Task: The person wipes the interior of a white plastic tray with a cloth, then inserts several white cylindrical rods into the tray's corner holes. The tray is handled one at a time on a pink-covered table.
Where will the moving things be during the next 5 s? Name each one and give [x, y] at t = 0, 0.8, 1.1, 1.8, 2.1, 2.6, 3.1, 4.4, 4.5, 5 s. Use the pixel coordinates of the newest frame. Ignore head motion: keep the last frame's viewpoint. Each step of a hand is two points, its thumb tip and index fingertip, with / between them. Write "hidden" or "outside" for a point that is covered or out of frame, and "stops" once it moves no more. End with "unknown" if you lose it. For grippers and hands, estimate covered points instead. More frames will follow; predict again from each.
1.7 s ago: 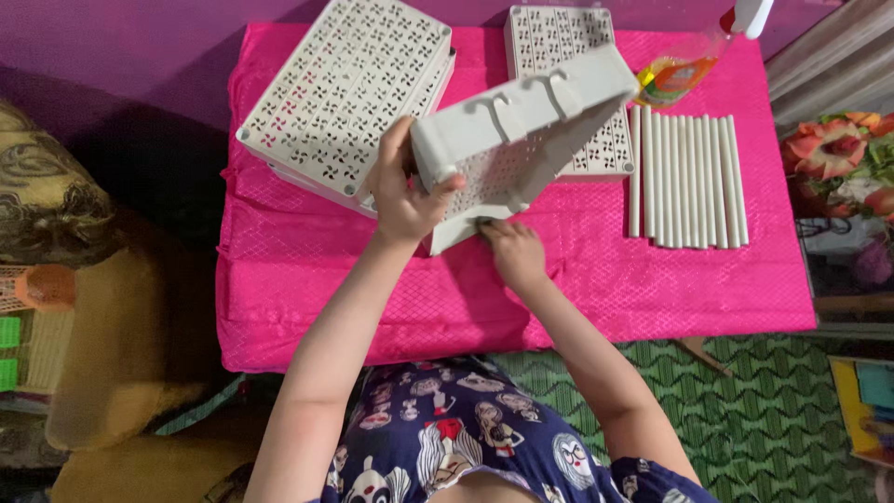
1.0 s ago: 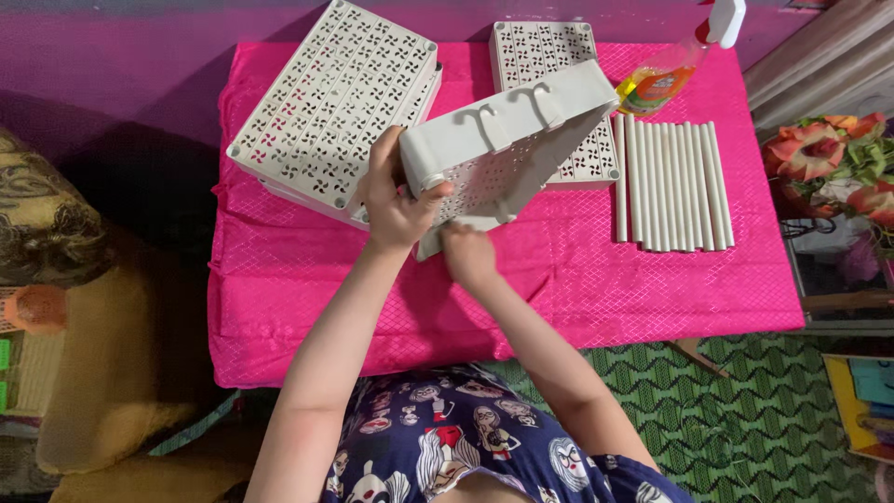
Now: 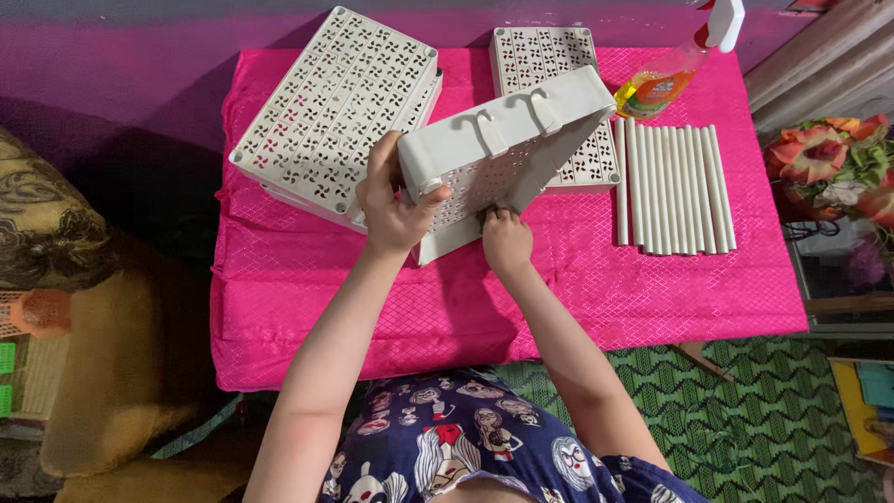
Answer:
small dark green cloth: [492, 212] [566, 176] [552, 162] [538, 168] [523, 166] [508, 215] [487, 221] [432, 248] stops
right hand: [495, 225]/[495, 220] [564, 179]/[575, 161] [552, 170]/[558, 145] [542, 155]/[558, 138] [518, 167]/[533, 147] [506, 223]/[509, 209] [487, 234]/[486, 226] [439, 261]/[433, 249] [447, 261]/[435, 248] [445, 254]/[431, 238]

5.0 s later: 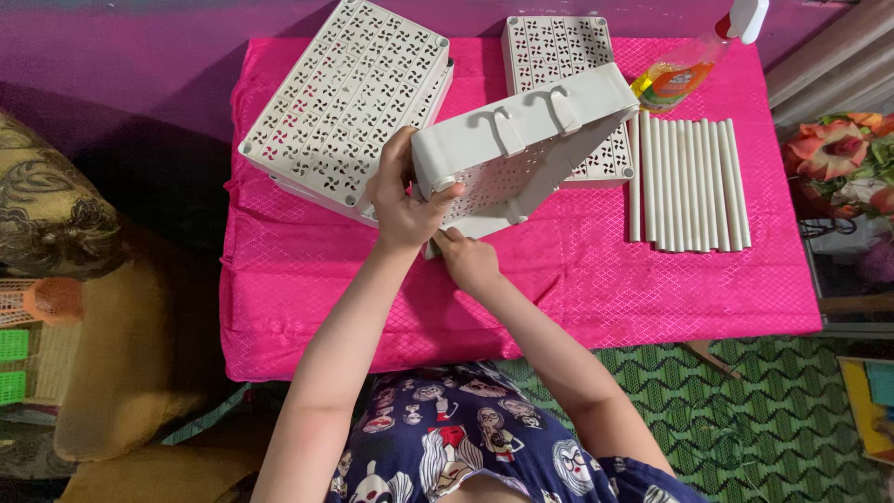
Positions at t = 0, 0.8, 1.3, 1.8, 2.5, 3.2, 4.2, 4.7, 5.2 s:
white perforated plastic tray: [511, 159] [510, 158] [507, 157] [506, 160] [502, 164] [506, 165] [505, 167] [468, 170] [506, 230]
small dark green cloth: [437, 243] [435, 249] [438, 256] [521, 214] [534, 246] [521, 212] [512, 211] [556, 239] [583, 226]
left hand: [463, 192]/[412, 128] [457, 189]/[407, 124] [454, 186]/[408, 122] [453, 189]/[410, 123] [449, 189]/[411, 126] [452, 192]/[413, 126] [453, 196]/[411, 130] [380, 165]/[360, 135] [412, 239]/[395, 216]
right hand: [450, 249]/[436, 233] [435, 249]/[429, 243] [441, 259]/[428, 245] [521, 226]/[524, 212] [532, 250]/[536, 234] [524, 225]/[527, 209] [510, 216]/[516, 206] [562, 228]/[566, 216] [585, 226]/[578, 217]

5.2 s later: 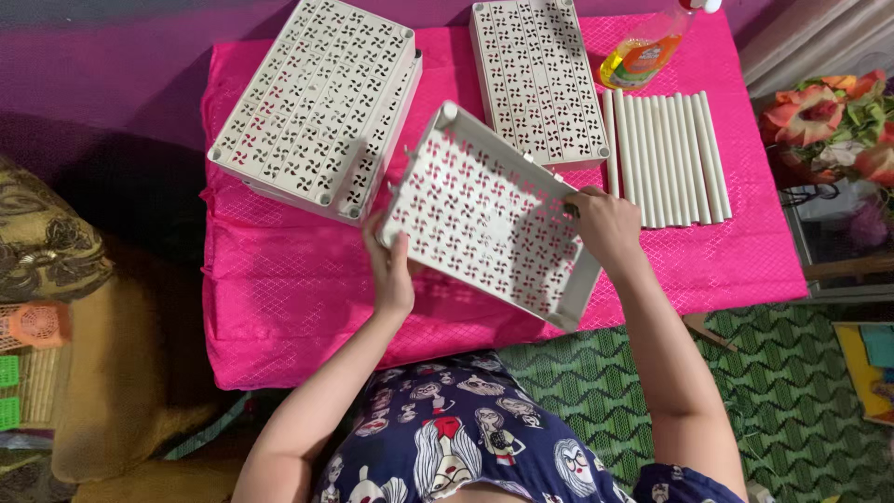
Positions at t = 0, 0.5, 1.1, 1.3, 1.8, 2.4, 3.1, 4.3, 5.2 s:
white perforated plastic tray: [493, 219] [506, 249] [515, 244] [513, 249] [511, 256] [515, 255] [507, 255] stops
small dark green cloth: [571, 210] [543, 198] [484, 225] [475, 215] [492, 216] [519, 216] [438, 216] [467, 212] [436, 226]
left hand: [399, 235]/[381, 214] [419, 262]/[398, 258] [430, 232]/[397, 200] [423, 225]/[405, 197] [417, 233]/[402, 212] [415, 234]/[403, 223] [409, 221]/[397, 189] [400, 211]/[394, 204] [400, 208]/[394, 207]
right hand: [573, 209]/[566, 201] [544, 200]/[542, 183] [501, 237]/[480, 218] [487, 228]/[476, 205] [507, 229]/[496, 206] [531, 232]/[521, 206] [445, 226]/[440, 212] [478, 225]/[468, 202] [452, 236]/[443, 222]

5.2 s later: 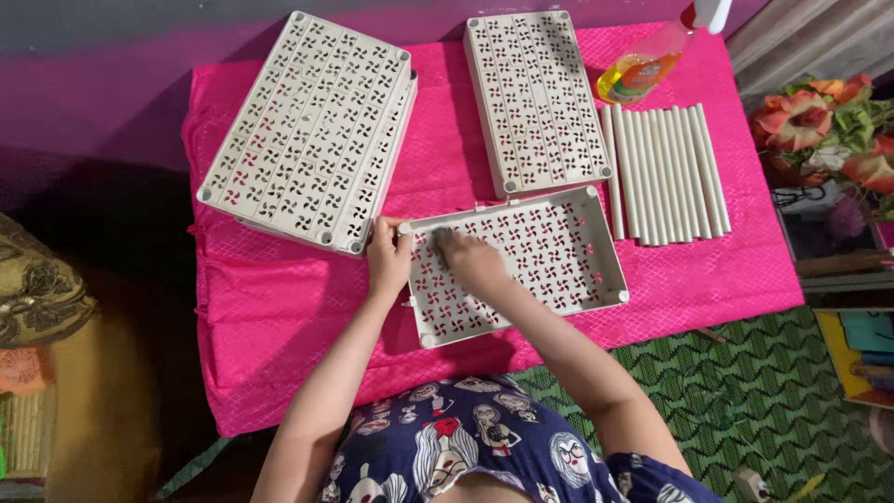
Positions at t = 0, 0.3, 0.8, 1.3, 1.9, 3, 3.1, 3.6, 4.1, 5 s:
white perforated plastic tray: [511, 267] [512, 268] [509, 263] [510, 262] [509, 262] [508, 254] stops
small dark green cloth: [443, 242] [543, 219] [528, 220] [530, 220] [539, 211] [471, 270] [499, 250] [431, 291] [420, 277] [421, 265]
right hand: [460, 251]/[449, 237] [554, 229]/[552, 222] [539, 237]/[534, 209] [543, 233]/[538, 207] [550, 228]/[542, 205] [479, 277]/[463, 268] [504, 260]/[489, 245] [442, 285]/[419, 290] [431, 282]/[413, 274] [438, 259]/[421, 260]

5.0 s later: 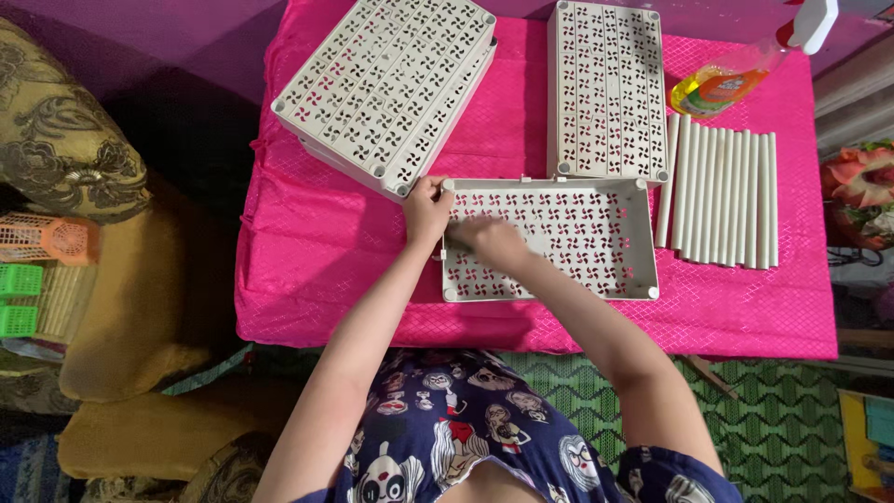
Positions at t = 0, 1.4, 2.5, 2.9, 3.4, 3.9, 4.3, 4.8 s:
small dark green cloth: [460, 236] [533, 209] [460, 211] [469, 206] [554, 212] [540, 214] [538, 235] [541, 241]
right hand: [478, 234]/[460, 231] [545, 218]/[528, 198] [475, 212]/[465, 198] [489, 208]/[476, 192] [562, 215]/[552, 200] [545, 217]/[532, 200] [552, 240]/[521, 233] [560, 241]/[530, 238]

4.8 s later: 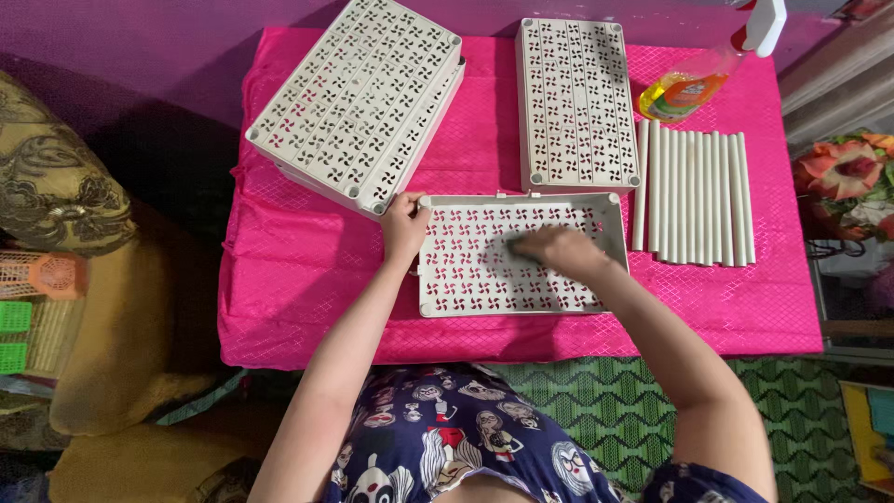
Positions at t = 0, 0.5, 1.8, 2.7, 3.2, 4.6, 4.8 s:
small dark green cloth: [521, 249] [501, 215] [464, 261] [525, 230] [521, 270] [554, 246] [487, 262]
right hand: [540, 248]/[510, 247] [506, 220]/[499, 208] [478, 261]/[462, 251] [539, 240]/[522, 221] [524, 279]/[504, 268] [564, 254]/[554, 244] [494, 268]/[479, 256]

